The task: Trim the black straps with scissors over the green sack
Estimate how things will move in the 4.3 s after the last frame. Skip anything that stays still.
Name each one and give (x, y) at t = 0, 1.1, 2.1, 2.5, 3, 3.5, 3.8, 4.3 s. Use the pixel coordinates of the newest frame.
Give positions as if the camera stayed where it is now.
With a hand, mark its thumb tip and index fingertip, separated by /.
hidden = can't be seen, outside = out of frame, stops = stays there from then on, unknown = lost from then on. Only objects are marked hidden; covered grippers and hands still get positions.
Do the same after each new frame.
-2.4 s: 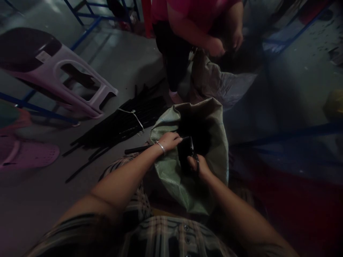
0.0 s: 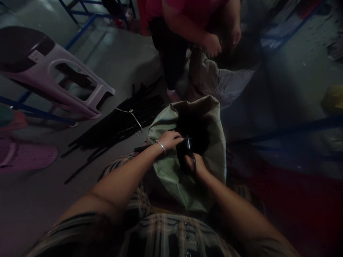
handful of black straps: (153, 146) (183, 140) (183, 139) (181, 138) (182, 137) (182, 137) (181, 136) (183, 139)

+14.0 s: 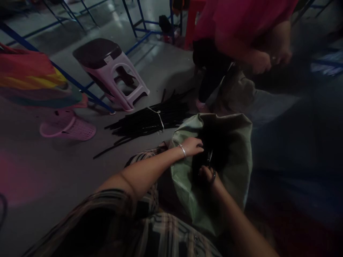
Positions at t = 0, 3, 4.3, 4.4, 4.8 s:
black-handled scissors: (209, 163) (202, 158) (219, 152) (217, 153) (210, 157)
handful of black straps: hidden (152, 72) (206, 145) (201, 138) (203, 139)
left hand: (202, 149)/(202, 147) (152, 92)/(151, 66) (208, 149)/(209, 147) (206, 142)/(207, 140) (208, 143)/(207, 142)
right hand: (201, 166)/(200, 170) (198, 162)/(199, 166) (214, 154)/(210, 157) (212, 158)/(208, 158) (208, 162)/(203, 162)

